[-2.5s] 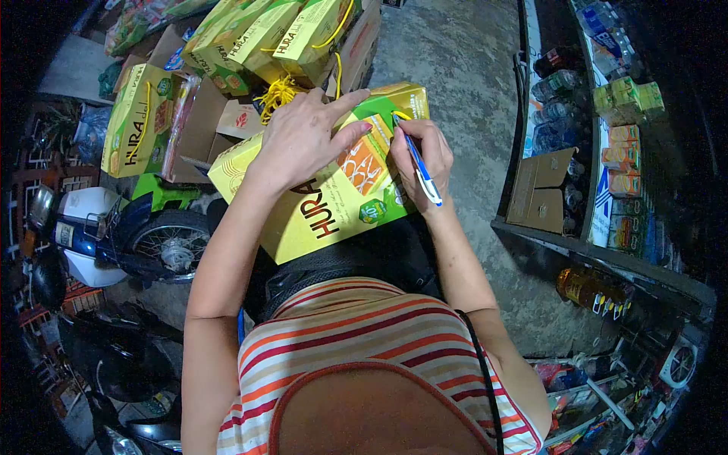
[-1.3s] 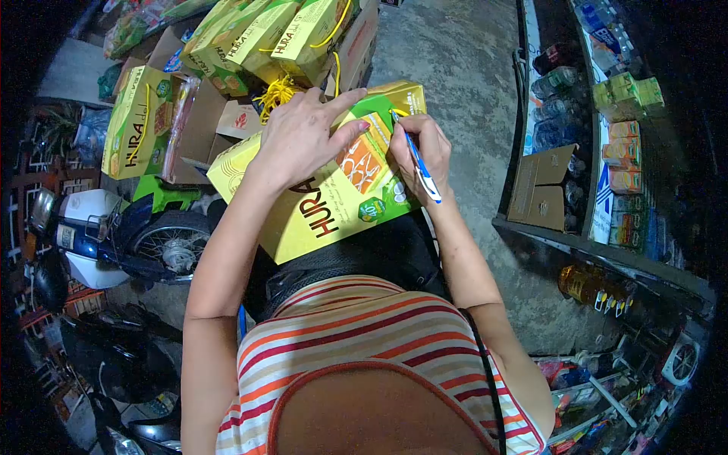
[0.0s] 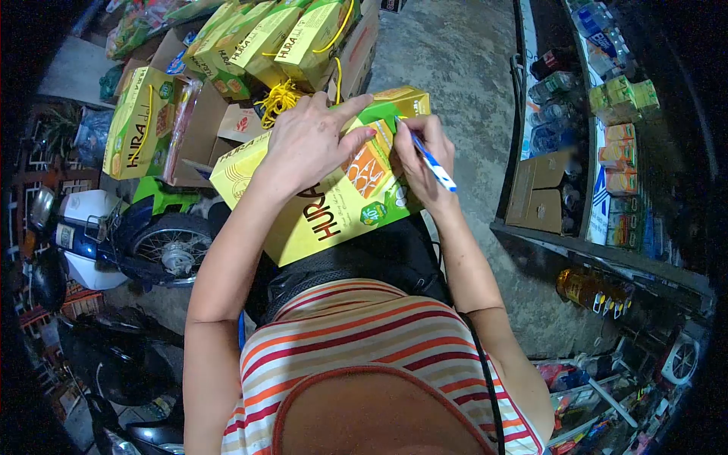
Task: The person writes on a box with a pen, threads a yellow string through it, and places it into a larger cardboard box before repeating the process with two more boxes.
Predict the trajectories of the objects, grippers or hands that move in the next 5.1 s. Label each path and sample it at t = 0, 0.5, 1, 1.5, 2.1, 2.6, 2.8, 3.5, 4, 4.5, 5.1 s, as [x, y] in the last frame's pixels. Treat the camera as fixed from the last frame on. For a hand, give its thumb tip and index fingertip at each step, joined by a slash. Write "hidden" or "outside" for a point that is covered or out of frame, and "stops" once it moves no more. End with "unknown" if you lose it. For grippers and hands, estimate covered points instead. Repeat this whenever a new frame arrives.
blue and white pen: [429, 158] [462, 168] [540, 148] [592, 194] [460, 154] [373, 175] [371, 180] [371, 172] [383, 189] [381, 183] [378, 176]
yellow Hura Deli cake box: [325, 182] [333, 176] [330, 175] [330, 175] [350, 165] [369, 182] stops
yellow string: hidden [412, 125] [460, 113] [491, 128] [391, 112] [369, 113] [369, 113] [367, 112] [359, 117] [368, 123] [361, 118]
left hand: [369, 132]/[364, 100] [337, 145]/[320, 98] [291, 160]/[287, 117] [276, 169]/[270, 125] [289, 147]/[282, 132] [323, 183]/[309, 159] [322, 183]/[309, 163] [324, 190]/[310, 168] [323, 193]/[311, 172] stops
right hand: [400, 129]/[410, 128] [445, 146]/[432, 171] [517, 107]/[510, 99] [585, 146]/[580, 134] [410, 115]/[409, 107] [347, 157]/[342, 149] [351, 162]/[345, 154] [340, 162]/[344, 152] [345, 163]/[338, 146] [340, 178]/[350, 175] [343, 162]/[346, 154]

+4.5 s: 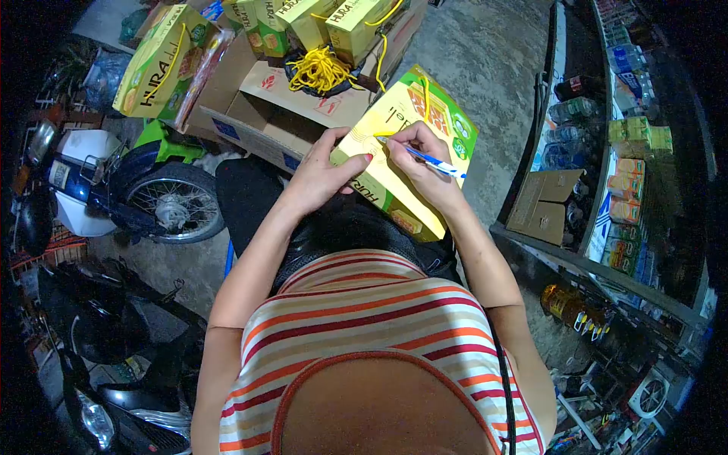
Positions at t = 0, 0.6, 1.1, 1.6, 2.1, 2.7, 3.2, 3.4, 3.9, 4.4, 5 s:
blue and white pen: [429, 159] [429, 151] [423, 161] [433, 149] [459, 133] [399, 121] [404, 116] stops
yellow Hura Deli cake box: [404, 155] [402, 155] [400, 155] [393, 158] [258, 92] [93, 80] outside outside outside outside outside
yellow string: [425, 100] [422, 94] [417, 98] [376, 124] [207, 64] [71, 87] outside outside hidden hidden hidden
left hand: [367, 158]/[352, 137] [366, 158]/[350, 137] [362, 159]/[350, 138] [356, 164]/[342, 153] [218, 168]/[199, 135] [80, 161]/[64, 158] outside outside outside [315, 87]/[310, 89] [308, 60]/[303, 56]
right hand: [390, 146]/[398, 145] [399, 130]/[401, 123] [393, 147]/[399, 141] [395, 127]/[399, 117] [436, 109]/[443, 101] [389, 120]/[401, 99] [400, 111]/[412, 96] stops

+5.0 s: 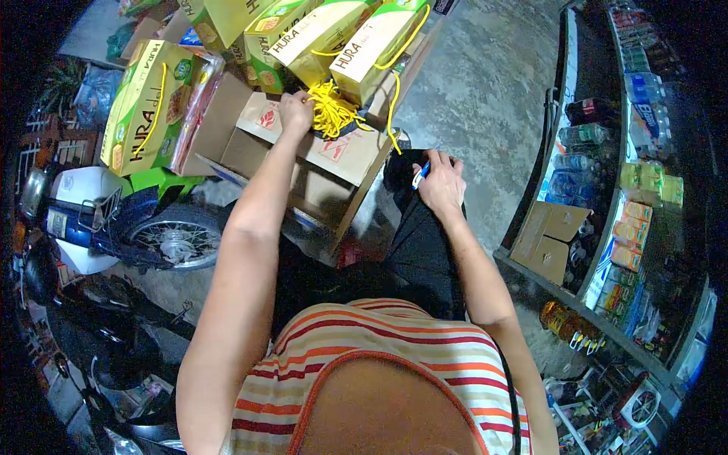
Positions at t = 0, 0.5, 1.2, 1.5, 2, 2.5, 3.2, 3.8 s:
blue and white pen: [421, 174] [417, 175] [423, 175] [436, 204] [439, 203] [499, 217] [477, 206] [431, 192]
yellow string: [317, 100] [272, 57] [297, 108] [325, 193] [390, 204] [384, 228] [463, 236] hidden
left hand: [310, 100]/[305, 93] [241, 34]/[244, 32] [287, 90]/[295, 100] [321, 159]/[329, 164] [369, 237]/[366, 227] [320, 249]/[317, 243] [273, 214]/[267, 209] [307, 155]/[297, 141]
right hand: [416, 167]/[429, 156] [414, 168]/[427, 156] [418, 167]/[429, 157] [432, 176]/[429, 168] [411, 183]/[391, 179] [474, 181]/[461, 161] [471, 176]/[463, 174] [430, 162]/[435, 165]

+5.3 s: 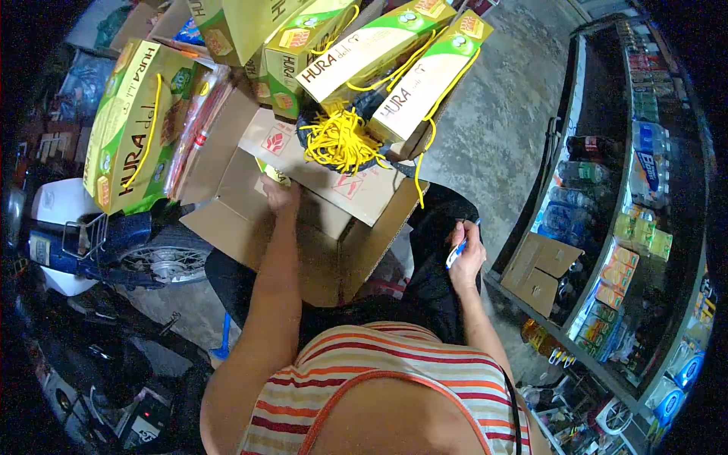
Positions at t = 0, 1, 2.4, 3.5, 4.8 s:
blue and white pen: [456, 253] [534, 320] [474, 365] [510, 318] [493, 328]
yellow Hura Deli cake box: [274, 173] [334, 360] [457, 323] [437, 307] [431, 304]
yellow string: hidden [502, 325] [515, 360] hidden [426, 309]
left hand: [292, 178]/[261, 171] [232, 443]/[192, 387] [387, 369]/[375, 318] [370, 347]/[352, 296] [372, 317]/[368, 299]
right hand: [459, 225]/[461, 225] [543, 301]/[539, 285] [474, 349]/[478, 341] [518, 302]/[520, 291] [488, 321]/[461, 316]

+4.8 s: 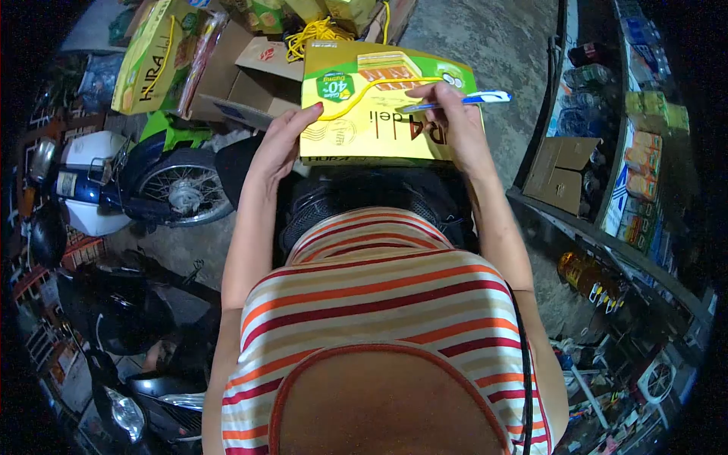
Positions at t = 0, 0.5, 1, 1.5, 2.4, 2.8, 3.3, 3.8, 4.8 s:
blue and white pen: [457, 101] [397, 156] [483, 149] [395, 73] outside outside outside [626, 208] [582, 207]
yellow Hura Deli cake box: outside outside outside outside outside outside hidden [520, 97] [494, 105]
yellow Hura Deli cake box: [389, 105] [390, 102] [378, 99] [346, 101] [362, 89] [352, 89] [356, 97] [351, 104] [340, 74]
yellow string: [371, 88] [375, 86] [368, 88] [349, 99] [348, 78] [338, 81] [349, 88] [334, 88] hidden
left hand: [318, 105]/[326, 111] [318, 103]/[330, 113] [316, 110]/[322, 118] [311, 126]/[323, 117] [311, 114]/[326, 107] [304, 112]/[314, 112] [309, 110]/[314, 116] [309, 108]/[295, 126] unknown
right hand: [439, 82]/[412, 91] [358, 150]/[343, 130] [464, 123]/[462, 111] [379, 68]/[378, 50] outside outside unknown

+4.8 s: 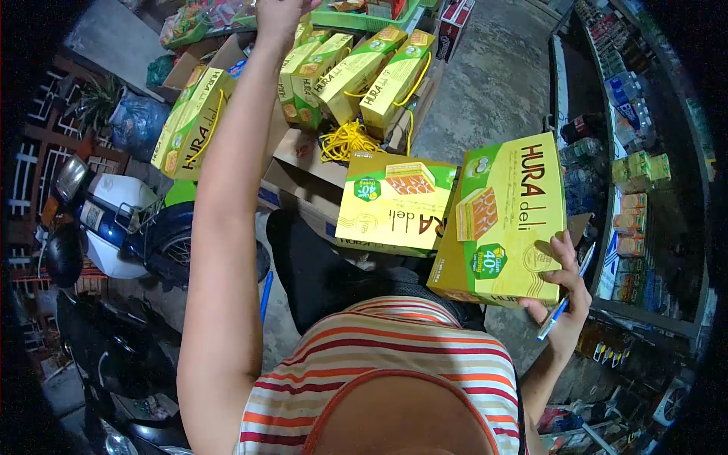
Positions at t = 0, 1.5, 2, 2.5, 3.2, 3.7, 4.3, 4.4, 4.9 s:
blue and white pen: [565, 296] [565, 288] [524, 293] [512, 298] [498, 292] [450, 291] [422, 96] [420, 96] [454, 57]
yellow Hura Deli cake box: [503, 222] [503, 222] [480, 220] [473, 223] [465, 215] [435, 206] [422, 205] stops
yellow Hura Deli cake box: [395, 205] [403, 199] [395, 208] [394, 216] [391, 218] [354, 214] [347, 180] stops
left hand: outside [389, 164]/[374, 142] [381, 209]/[365, 183] [377, 241]/[371, 203] [400, 260]/[389, 212] [379, 238]/[382, 204] [382, 236]/[369, 196] stops
right hand: [517, 307]/[550, 277] [511, 303]/[544, 277] [482, 285]/[514, 274] [463, 292]/[501, 281] [448, 285]/[483, 275] [424, 290]/[437, 280] [409, 73]/[404, 85] [411, 75]/[405, 87] [428, 57]/[431, 63]

